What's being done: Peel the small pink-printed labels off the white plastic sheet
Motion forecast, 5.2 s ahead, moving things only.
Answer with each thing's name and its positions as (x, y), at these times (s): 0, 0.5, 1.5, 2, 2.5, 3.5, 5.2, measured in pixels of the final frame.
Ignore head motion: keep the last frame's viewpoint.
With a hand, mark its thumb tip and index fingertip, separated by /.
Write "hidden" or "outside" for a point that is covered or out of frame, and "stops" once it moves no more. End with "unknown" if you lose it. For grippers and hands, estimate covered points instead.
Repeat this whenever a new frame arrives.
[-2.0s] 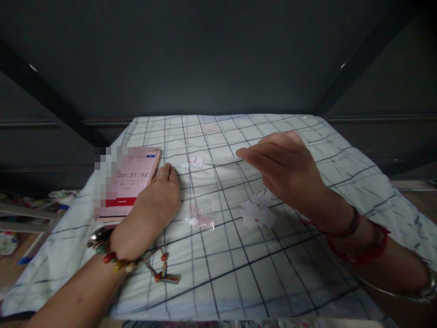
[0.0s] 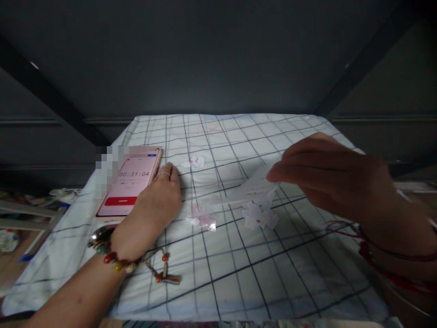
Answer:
white plastic sheet: (249, 189) (248, 187) (226, 161) (238, 160) (234, 162) (222, 160) (235, 163)
small cluster of pink-printed labels: (195, 161) (195, 161) (198, 168) (203, 170) (202, 170) (200, 170) (198, 169)
left hand: (169, 185)/(182, 174) (169, 183)/(177, 170) (167, 184)/(177, 168) (167, 184)/(175, 168) (168, 184)/(175, 169) (166, 184)/(175, 168) (168, 184)/(176, 171)
right hand: (287, 168)/(270, 186) (276, 177)/(264, 191) (257, 147)/(237, 159) (277, 144)/(251, 157) (271, 148)/(247, 160) (252, 145)/(232, 158) (282, 146)/(252, 161)

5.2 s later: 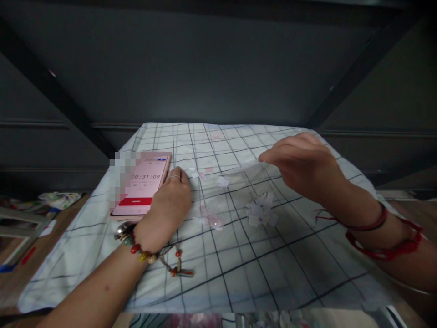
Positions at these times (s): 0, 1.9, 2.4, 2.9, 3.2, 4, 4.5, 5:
white plastic sheet: (242, 168) (264, 181) (270, 181) (257, 163) (229, 164) (229, 173) (229, 167) (229, 167)
right hand: (283, 154)/(258, 166) (299, 165)/(269, 181) (305, 163)/(281, 181) (292, 149)/(272, 160) (254, 146)/(237, 159) (246, 163)/(243, 177) (258, 148)/(244, 164) (259, 150)/(245, 167)

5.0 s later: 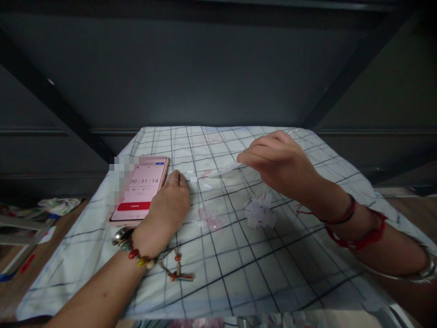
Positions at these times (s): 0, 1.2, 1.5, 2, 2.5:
white plastic sheet: (227, 169) (283, 175) (223, 166) (207, 169) (223, 184)
right hand: (256, 152)/(243, 169) (319, 169)/(288, 181) (248, 146)/(235, 163) (221, 150)/(216, 165) (243, 165)/(236, 181)

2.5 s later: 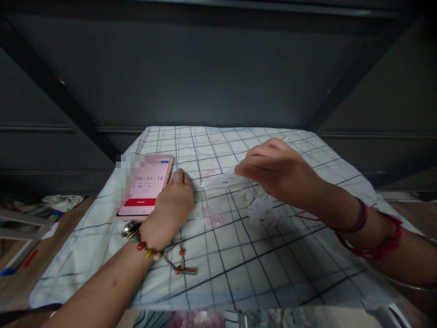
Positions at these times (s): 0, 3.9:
right hand: (246, 164)/(239, 179) (263, 160)/(246, 173)

